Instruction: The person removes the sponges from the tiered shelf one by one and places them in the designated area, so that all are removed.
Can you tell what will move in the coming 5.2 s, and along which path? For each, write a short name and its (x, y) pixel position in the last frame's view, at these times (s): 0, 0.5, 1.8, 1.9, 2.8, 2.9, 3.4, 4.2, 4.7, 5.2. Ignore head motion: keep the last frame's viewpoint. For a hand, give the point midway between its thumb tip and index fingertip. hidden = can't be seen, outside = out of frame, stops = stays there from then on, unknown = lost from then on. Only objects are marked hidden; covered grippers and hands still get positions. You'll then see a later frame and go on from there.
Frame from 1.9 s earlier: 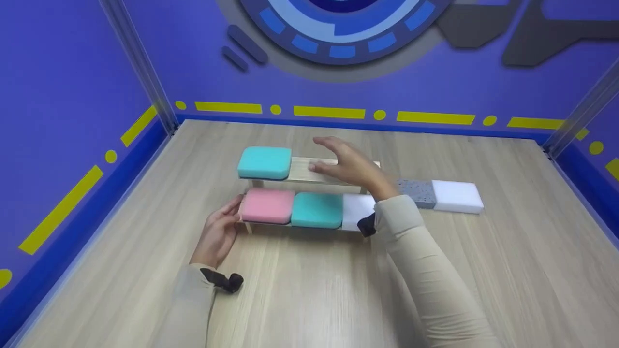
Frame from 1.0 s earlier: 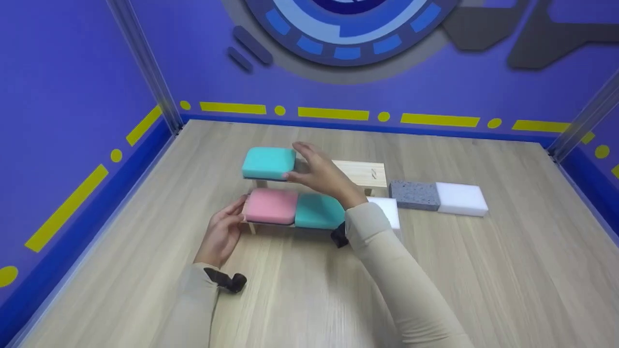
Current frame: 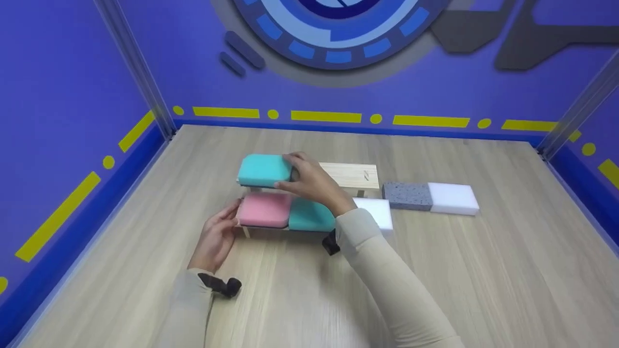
teal sponge with dark scouring side: (264, 170) (272, 173) (313, 163) (320, 162) (363, 165) (368, 165) (391, 164) (410, 177) (415, 189) (416, 201)
right hand: (282, 174) (289, 175) (332, 167) (338, 167) (381, 170) (387, 170) (409, 171) (427, 185) (432, 195) (432, 208)

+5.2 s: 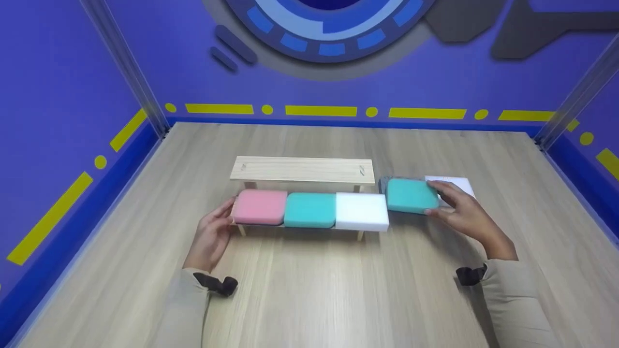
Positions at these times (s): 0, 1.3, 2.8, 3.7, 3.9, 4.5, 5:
teal sponge with dark scouring side: (412, 195) (411, 209) stops
right hand: (428, 201) (425, 214) (426, 209) (411, 202) (404, 205) (384, 213) (375, 216)

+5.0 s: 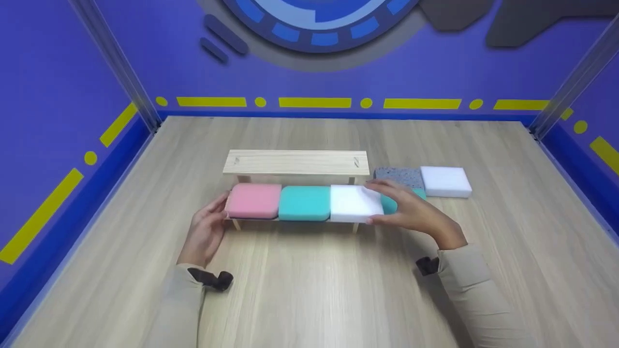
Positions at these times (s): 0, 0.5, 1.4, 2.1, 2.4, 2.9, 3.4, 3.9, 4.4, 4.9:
white foam sponge: (356, 203) (357, 203) (358, 201) (360, 201) (362, 200) (367, 199) (383, 199) (406, 198) (428, 197) (445, 197)
right hand: (370, 208) (367, 208) (369, 208) (374, 207) (374, 207) (381, 207) (397, 205) (417, 203) (437, 203) (454, 203)

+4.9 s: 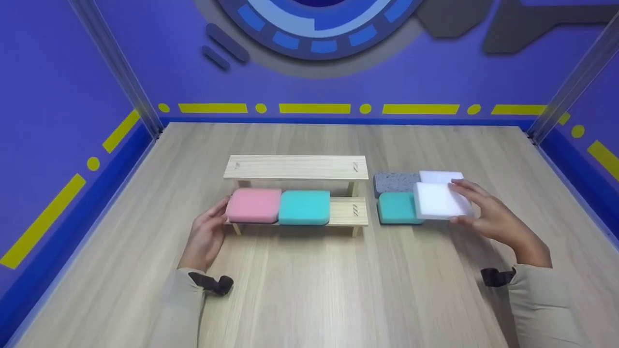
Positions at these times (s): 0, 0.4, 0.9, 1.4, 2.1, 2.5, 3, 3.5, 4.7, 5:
white foam sponge: (444, 201) (451, 202) (458, 205) (457, 210) (455, 212) stops
right hand: (452, 207) (461, 207) (469, 210) (466, 213) (463, 216) (463, 217) (462, 219) (463, 219) (464, 199) (454, 194)

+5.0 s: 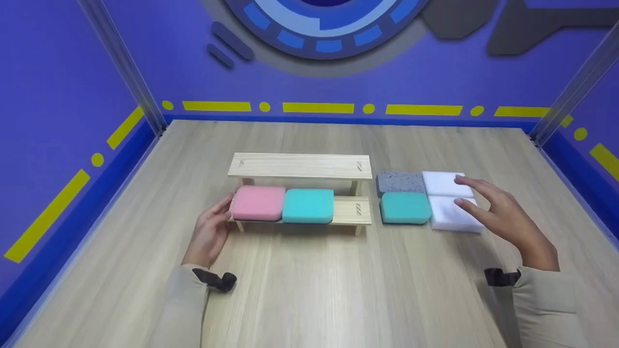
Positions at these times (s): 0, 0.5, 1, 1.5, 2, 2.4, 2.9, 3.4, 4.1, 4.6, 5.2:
right hand: (457, 195) (421, 189) (381, 194) (353, 199) (337, 206) (326, 207) (316, 207) unknown

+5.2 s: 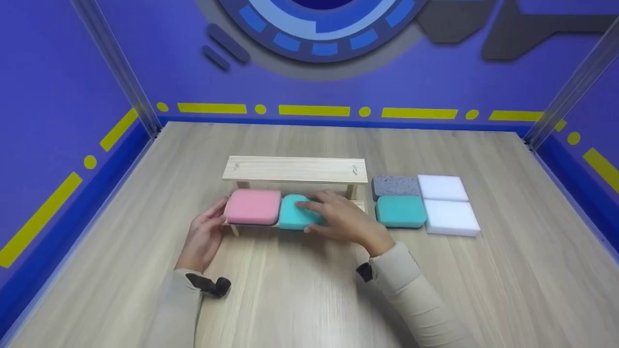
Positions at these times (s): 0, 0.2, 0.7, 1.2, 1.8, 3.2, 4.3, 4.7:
teal sponge with dark scouring side: (305, 212) (305, 212) (305, 212) (305, 213) (306, 213) (307, 215) (317, 220) (335, 224)
right hand: (304, 220) (304, 220) (304, 220) (304, 219) (305, 221) (306, 221) (315, 227) (333, 232)

